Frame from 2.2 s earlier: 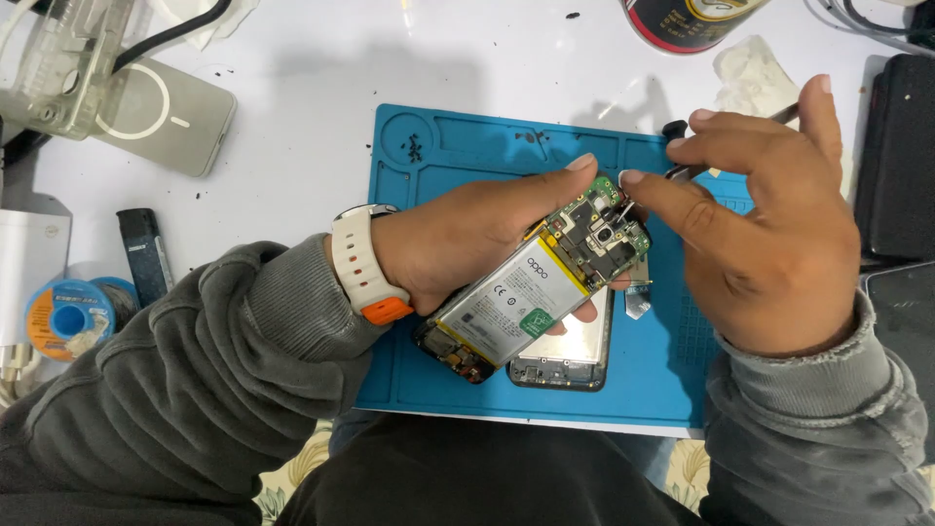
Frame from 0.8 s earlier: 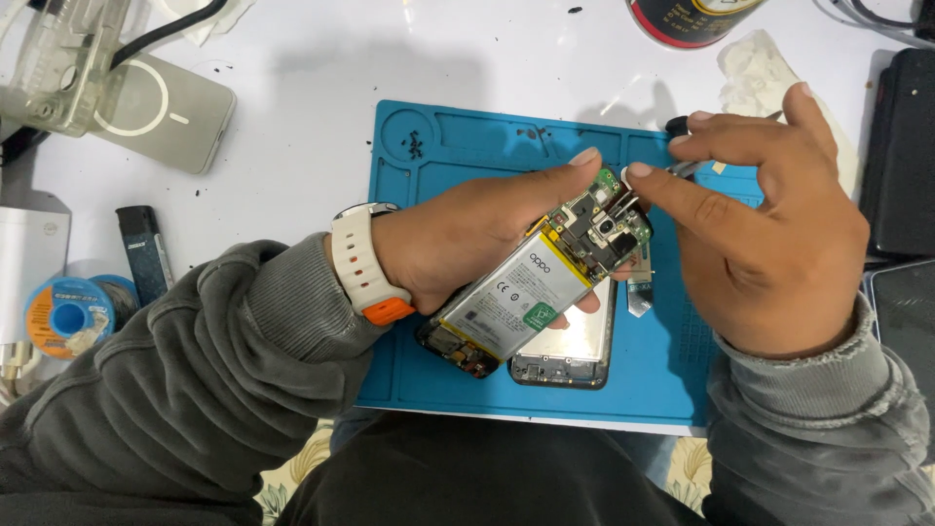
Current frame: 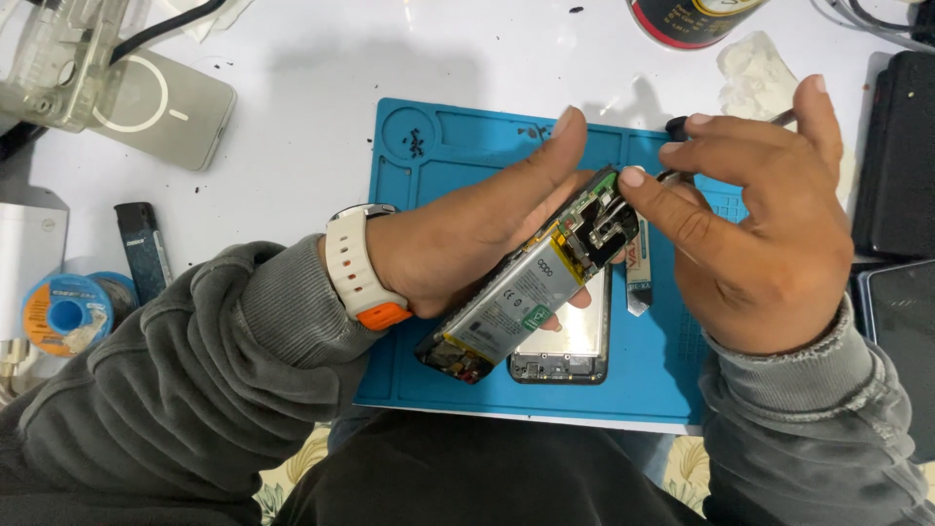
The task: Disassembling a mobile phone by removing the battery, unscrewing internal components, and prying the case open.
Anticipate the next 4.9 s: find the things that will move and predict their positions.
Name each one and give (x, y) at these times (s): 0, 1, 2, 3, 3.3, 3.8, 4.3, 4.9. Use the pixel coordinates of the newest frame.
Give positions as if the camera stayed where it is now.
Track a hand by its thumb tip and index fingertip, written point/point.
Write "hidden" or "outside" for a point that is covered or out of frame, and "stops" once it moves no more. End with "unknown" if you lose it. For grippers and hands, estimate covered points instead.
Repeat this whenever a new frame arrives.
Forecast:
opened phone chassis: (526, 276) (523, 268) (471, 183) (508, 230) (502, 255) (527, 283) stops
curved metal tweezers: (675, 174) (676, 225) (640, 223) (680, 205) (677, 208) (685, 207) (668, 216) (619, 224)
white Oppo battery with yellow edges: (514, 298) (510, 291) (465, 213) (501, 258) (500, 277) (524, 306) stops
green and black motherboard: (598, 224) (589, 210) (508, 104) (538, 159) (516, 185) (539, 214) stops
black phone inner cover with silver plate: (564, 324) (564, 324) (564, 324) (595, 299) (612, 303) stops
left hand: (570, 122)/(653, 228) (547, 108)/(636, 173) (488, 43)/(535, 134) (511, 126)/(504, 151) (489, 160)/(482, 160) (510, 197)/(504, 172) (497, 230)/(495, 242) (497, 249)/(523, 237)
right hand: (670, 180)/(636, 184) (641, 199)/(635, 184) (610, 217)/(607, 164) (647, 190)/(654, 150) (646, 192)/(652, 153) (655, 190)/(655, 154) (651, 215)/(633, 177) (631, 227)/(603, 193)

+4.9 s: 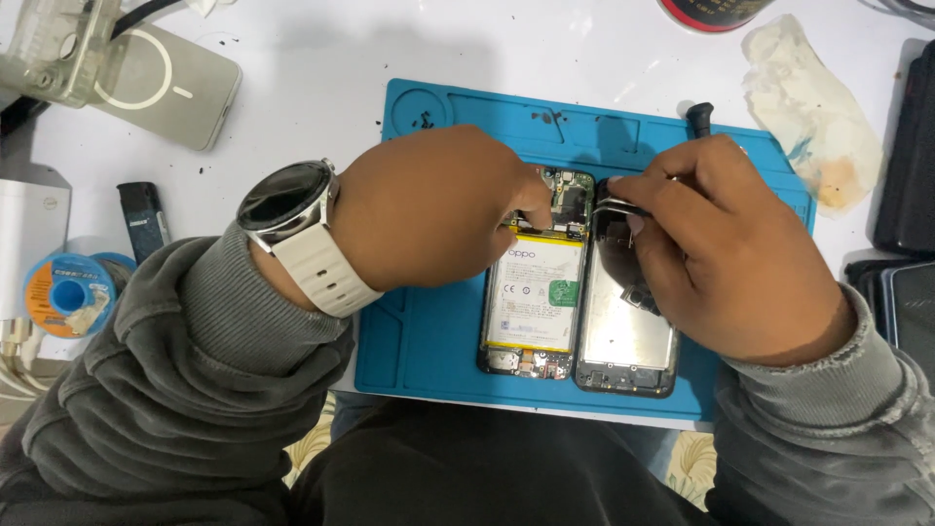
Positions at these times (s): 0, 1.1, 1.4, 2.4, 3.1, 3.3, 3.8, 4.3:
curved metal tweezers: (637, 210) (606, 182) (602, 183) (645, 157) (740, 154) (732, 160) (709, 179) (615, 303)
green and black motherboard: (560, 200) (560, 200) (560, 200) (558, 179) (651, 198) (673, 215) (656, 214) (657, 212)
left hand: (509, 235)/(535, 223) (502, 190)/(534, 143) (472, 200)/(502, 148) (517, 139)/(493, 174) (590, 159)/(583, 158) (552, 179)/(546, 189) (529, 195)/(534, 209) (500, 233)/(532, 149)
right hand: (649, 214)/(621, 178) (649, 200)/(624, 166) (642, 200)/(618, 164) (699, 174)/(658, 133) (703, 176)/(696, 162) (732, 194)/(709, 195) (716, 201)/(694, 191) (586, 317)/(558, 273)

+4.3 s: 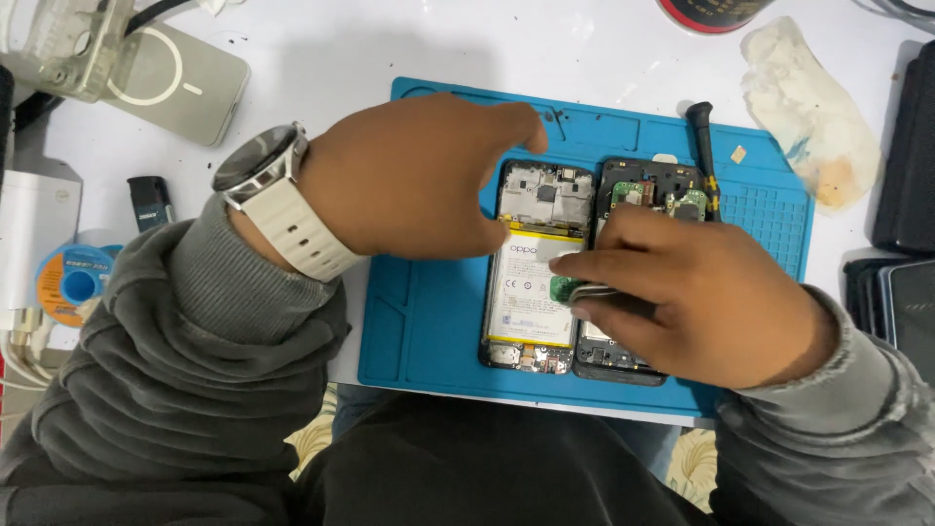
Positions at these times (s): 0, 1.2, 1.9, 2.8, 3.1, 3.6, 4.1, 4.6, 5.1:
curved metal tweezers: (614, 297) (582, 294) (578, 291) (568, 291) (559, 294) (554, 295) (564, 306) (544, 302) (562, 307)
left hand: (501, 227)/(532, 145) (488, 261)/(526, 153) stops
right hand: (585, 311)/(557, 268) (570, 312)/(566, 281) (584, 286)/(581, 274) (551, 290)/(583, 281) (567, 281)/(592, 285) (558, 288)/(598, 294) (555, 311)/(569, 285) (554, 306)/(576, 285) (545, 323)/(567, 287)

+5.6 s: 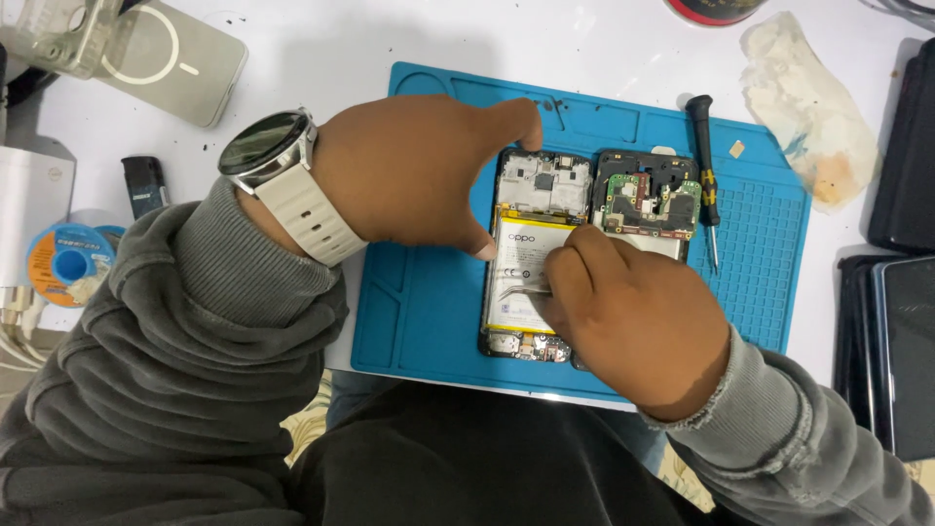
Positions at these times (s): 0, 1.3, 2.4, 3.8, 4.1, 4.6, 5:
curved metal tweezers: (533, 291) (566, 279) (617, 278) (746, 254) (625, 315) (591, 311) (590, 309)
left hand: (487, 250)/(521, 144) (532, 188)/(523, 149) (563, 197)/(531, 155) stops
right hand: (544, 283)/(572, 276) (583, 289)/(586, 267) (616, 293)/(606, 291) (758, 250)/(752, 209) (654, 284)/(573, 269) (629, 283)/(594, 280) (626, 276)/(599, 285)

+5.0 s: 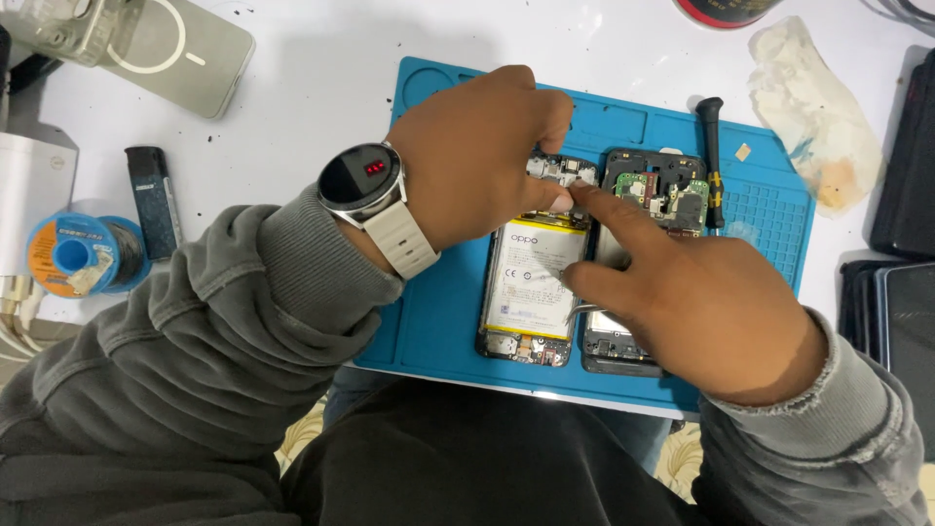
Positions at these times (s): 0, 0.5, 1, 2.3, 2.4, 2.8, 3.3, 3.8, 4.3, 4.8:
curved metal tweezers: (592, 308) (589, 307) (586, 307) (741, 282) (813, 267) (770, 211) (924, 148) outside outside outside
white Oppo battery with yellow edges: (535, 279) (535, 279) (537, 281) (606, 266) (632, 241) (587, 206) (781, 182) (856, 158) (860, 152) (824, 176)
left hand: (570, 195)/(541, 149) (560, 259)/(540, 153) (510, 362)/(539, 163) (515, 360)/(538, 166) (523, 360)/(547, 171) (560, 177)/(517, 175) (565, 174)/(540, 170) (631, 277)/(613, 266) (658, 247)/(661, 241) (670, 167)/(705, 131)
right hand: (627, 276)/(601, 284) (621, 279)/(580, 265) (630, 279)/(607, 291) (683, 254)/(650, 246) (711, 234)/(705, 214) (666, 223)/(677, 219) (847, 169)/(863, 114) (931, 127)/outside (932, 132)/outside (894, 153)/(933, 107)

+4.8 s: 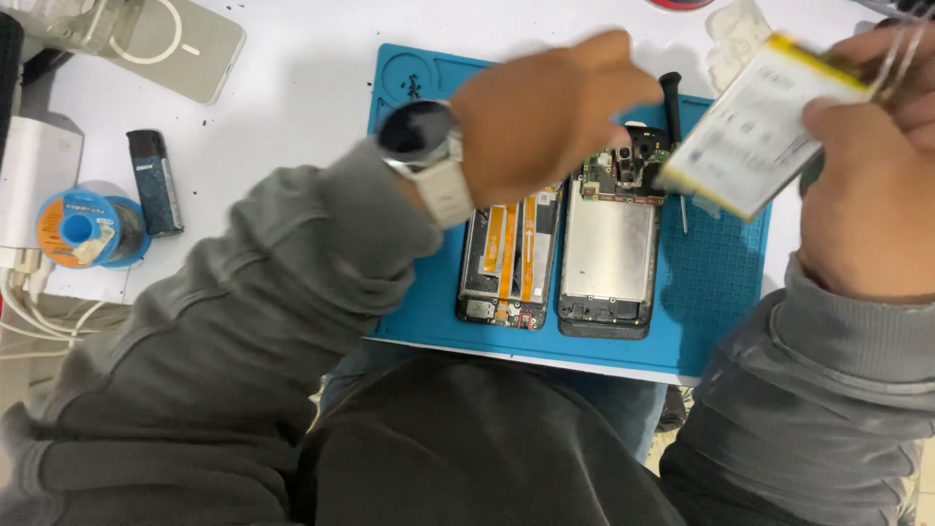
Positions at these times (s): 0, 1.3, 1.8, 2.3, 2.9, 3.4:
opened phone chassis: (514, 228) (508, 228) (508, 227) (506, 203) (504, 191) (505, 188)
curved metal tweezers: (898, 61) (584, 189) (810, 92) (762, 135) (744, 126) (722, 115)
white Oppo battery with yellow edges: (763, 129) (601, 261) stops
black and yellow screwdriver: (675, 134) (675, 134) (675, 134) (675, 134) (647, 147) (713, 88)
left hand: (627, 132)/(657, 96) (505, 139)/(487, 125) (490, 108)/(475, 128) (475, 94)/(468, 104) (490, 71)/(466, 95) (512, 104)/(481, 90)
right hand: (827, 106)/(853, 58) (573, 202)/(555, 161) (789, 97)/(799, 108) (749, 140)/(771, 149) (671, 124)/(687, 137) (763, 117)/(757, 86)

